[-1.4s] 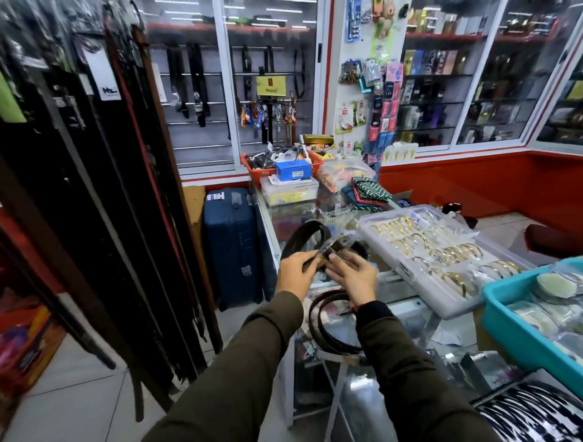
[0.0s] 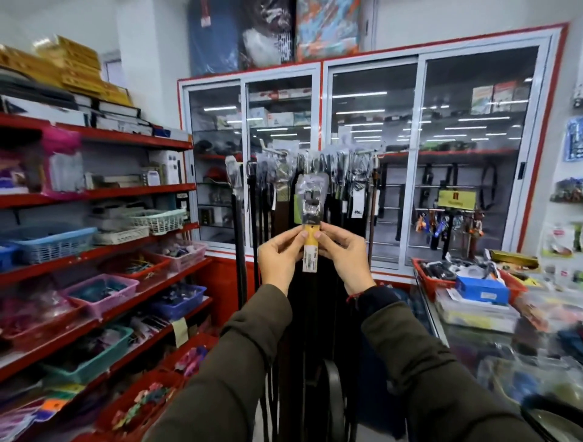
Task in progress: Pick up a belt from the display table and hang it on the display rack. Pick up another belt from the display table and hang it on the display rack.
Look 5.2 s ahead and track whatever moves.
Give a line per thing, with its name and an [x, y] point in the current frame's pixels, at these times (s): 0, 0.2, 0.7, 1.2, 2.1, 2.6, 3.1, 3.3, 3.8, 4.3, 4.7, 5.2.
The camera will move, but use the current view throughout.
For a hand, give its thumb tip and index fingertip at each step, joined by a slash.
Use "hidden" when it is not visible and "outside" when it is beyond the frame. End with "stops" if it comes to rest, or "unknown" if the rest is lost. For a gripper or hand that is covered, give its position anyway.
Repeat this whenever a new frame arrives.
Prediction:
dark leather belt with yellow barcode tag: [311, 324] [288, 293] [261, 269] [262, 275] [255, 273] [274, 303] stops
dark brown leather belt with yellow and white tag: outside outside outside outside outside outside outside outside outside outside [413, 434] [328, 374]
left hand: [305, 236]/[303, 231] [283, 197]/[281, 192] [258, 177]/[258, 176] [263, 187]/[264, 185] [248, 309]/[253, 312] [300, 365]/[292, 338] outside/[451, 432] outside outside [517, 427]/[513, 413] [412, 373]/[405, 367] [325, 277]/[323, 271]
right hand: [318, 236]/[318, 226] [297, 197]/[297, 188] [269, 176]/[269, 175] [275, 186]/[273, 187] [289, 335]/[280, 331] [337, 366]/[341, 348] outside outside outside [537, 438]/[534, 426] [422, 384]/[424, 368] [336, 281]/[335, 269]

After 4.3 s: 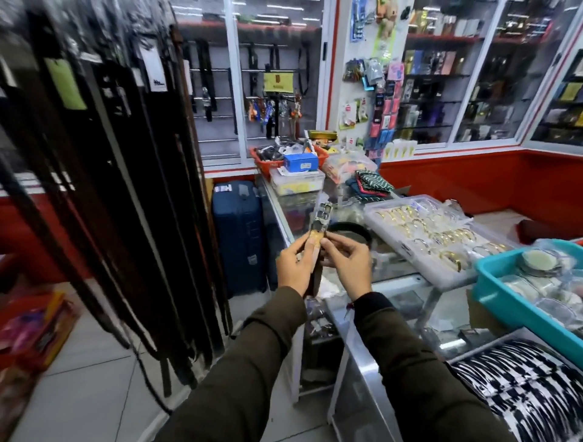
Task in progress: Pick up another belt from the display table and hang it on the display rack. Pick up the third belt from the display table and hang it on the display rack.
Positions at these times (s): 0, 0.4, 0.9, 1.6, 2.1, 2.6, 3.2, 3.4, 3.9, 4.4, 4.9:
dark brown leather belt with yellow and white tag: [316, 269] [250, 276] [160, 263] [37, 189] [53, 202] [20, 150] stops
black leather belt with plastic-wrapped buckle: [350, 236] [350, 236] [350, 236] [350, 236] [350, 236] [350, 236] [350, 236] [350, 236] [342, 241] [322, 231] [247, 217]
left hand: [313, 241]/[313, 234] [245, 234]/[240, 233] [125, 165]/[123, 160] outside outside [162, 174]/[145, 141] [309, 237]/[313, 216] [331, 247]/[342, 226] [350, 249]/[349, 244] [318, 216]/[317, 208] [241, 154]/[237, 155]
right hand: [323, 242]/[323, 237] [252, 239]/[253, 227] [139, 166]/[138, 154] outside [4, 44]/[5, 37] [183, 170]/[190, 144] [334, 245]/[356, 233] [361, 261]/[384, 248] [370, 255]/[394, 248] [334, 213]/[339, 208] [259, 155]/[257, 148]

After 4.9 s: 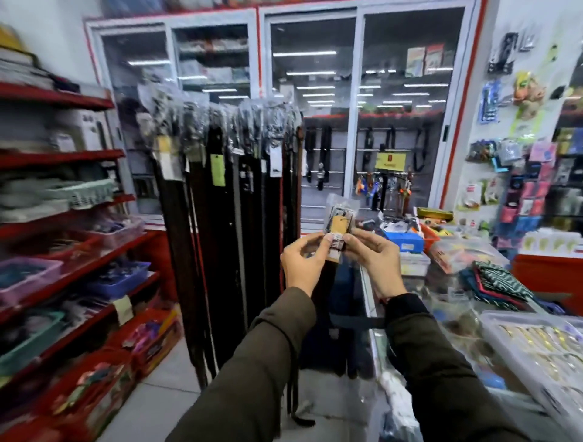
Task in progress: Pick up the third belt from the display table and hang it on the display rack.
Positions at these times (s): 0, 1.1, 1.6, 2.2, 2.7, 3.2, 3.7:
black leather belt with plastic-wrapped buckle: [326, 296] [294, 237] [293, 227] [291, 231] [283, 234] stops
left hand: [329, 237]/[325, 236] [288, 123]/[284, 127] [286, 113]/[284, 117] [283, 129]/[280, 127] [276, 150]/[276, 115] [239, 140]/[237, 105] [151, 146]/[143, 111]
right hand: [347, 240]/[346, 232] [302, 121]/[304, 116] [301, 114]/[302, 111] [304, 131]/[306, 119] [285, 143]/[293, 114] [260, 143]/[270, 113] [167, 143]/[168, 108]

